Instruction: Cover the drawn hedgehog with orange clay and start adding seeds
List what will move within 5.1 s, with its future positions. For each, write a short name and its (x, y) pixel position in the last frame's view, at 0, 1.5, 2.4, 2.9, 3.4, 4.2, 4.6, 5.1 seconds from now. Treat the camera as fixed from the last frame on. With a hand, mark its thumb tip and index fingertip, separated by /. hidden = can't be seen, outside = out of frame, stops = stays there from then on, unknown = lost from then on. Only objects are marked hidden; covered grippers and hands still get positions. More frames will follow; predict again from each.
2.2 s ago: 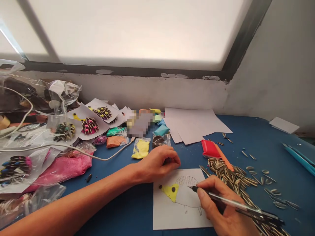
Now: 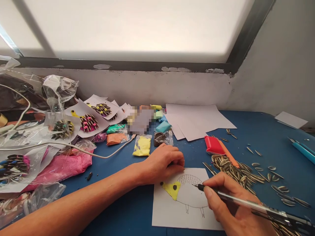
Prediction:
black and clear ballpoint pen: hidden (233, 203) (231, 204) (234, 206) (240, 207) stops

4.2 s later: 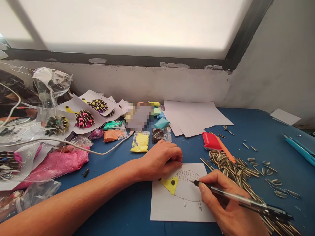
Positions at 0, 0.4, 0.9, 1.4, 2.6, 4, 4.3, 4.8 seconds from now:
black and clear ballpoint pen: (240, 200) (237, 199) (238, 199) (243, 199) (244, 197) (247, 197) (248, 198) (252, 199)
right hand: (199, 181)/(199, 189) (199, 180)/(199, 189) (199, 181)/(199, 190) (202, 180)/(203, 190) (204, 179)/(203, 190) (206, 180)/(206, 190) (207, 180)/(207, 191) (210, 180)/(212, 195)

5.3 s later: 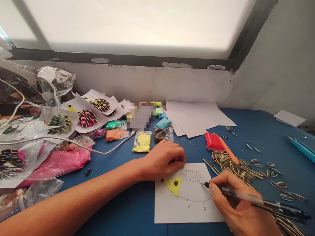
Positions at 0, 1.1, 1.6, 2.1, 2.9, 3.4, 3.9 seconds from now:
black and clear ballpoint pen: (256, 201) hidden (260, 205) (260, 206) (258, 206) (260, 208) (249, 211)

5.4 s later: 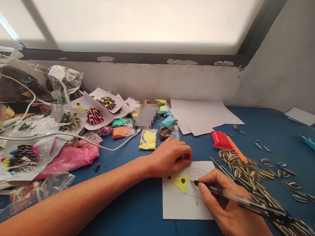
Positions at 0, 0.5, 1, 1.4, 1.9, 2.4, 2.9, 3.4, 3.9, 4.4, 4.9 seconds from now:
black and clear ballpoint pen: (242, 202) (251, 202) (246, 202) (246, 203) (250, 201) (248, 201) (257, 201) (253, 202) (259, 203) (255, 201) (259, 203)
right hand: (201, 181)/(199, 190) (205, 182)/(205, 190) (203, 181)/(201, 186) (204, 181)/(202, 190) (206, 182)/(205, 187) (206, 182)/(205, 186) (209, 181)/(209, 189) (206, 182)/(206, 188) (211, 181)/(210, 189) (209, 181)/(208, 187) (211, 183)/(213, 193)

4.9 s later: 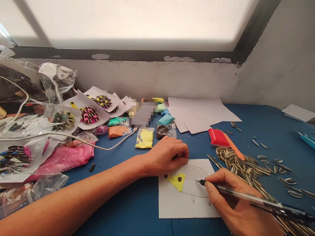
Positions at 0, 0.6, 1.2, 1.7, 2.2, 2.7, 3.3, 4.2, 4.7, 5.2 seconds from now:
black and clear ballpoint pen: (254, 200) (255, 200) (264, 198) (262, 199) (259, 200) (263, 200) (261, 200) (269, 203) (263, 200) (262, 199)
right hand: (207, 181)/(209, 191) (209, 179)/(207, 187) (214, 177)/(214, 190) (211, 178)/(213, 187) (210, 180)/(210, 187) (216, 178)/(216, 188) (213, 179)/(213, 189) (219, 180)/(219, 191) (214, 180)/(216, 190) (213, 180)/(215, 188)

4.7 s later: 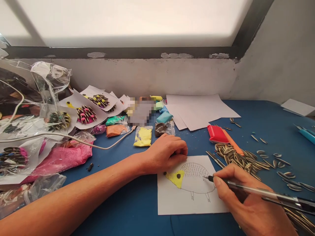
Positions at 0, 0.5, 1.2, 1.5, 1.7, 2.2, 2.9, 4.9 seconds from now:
black and clear ballpoint pen: (262, 194) (262, 194) (260, 195) (267, 193) (268, 194) (265, 195) (262, 195) (285, 191)
left hand: (185, 157)/(183, 159) (185, 156)/(183, 158) (185, 156)/(183, 158) (185, 156)/(183, 158) (185, 156)/(183, 158) (185, 157)/(183, 159) (184, 156)/(182, 159) (183, 151)/(185, 155)
right hand: (213, 176)/(215, 186) (212, 176)/(215, 184) (214, 176)/(215, 185) (217, 176)/(218, 187) (219, 177)/(221, 190) (217, 176)/(218, 187) (219, 177)/(222, 187) (242, 164)/(227, 159)

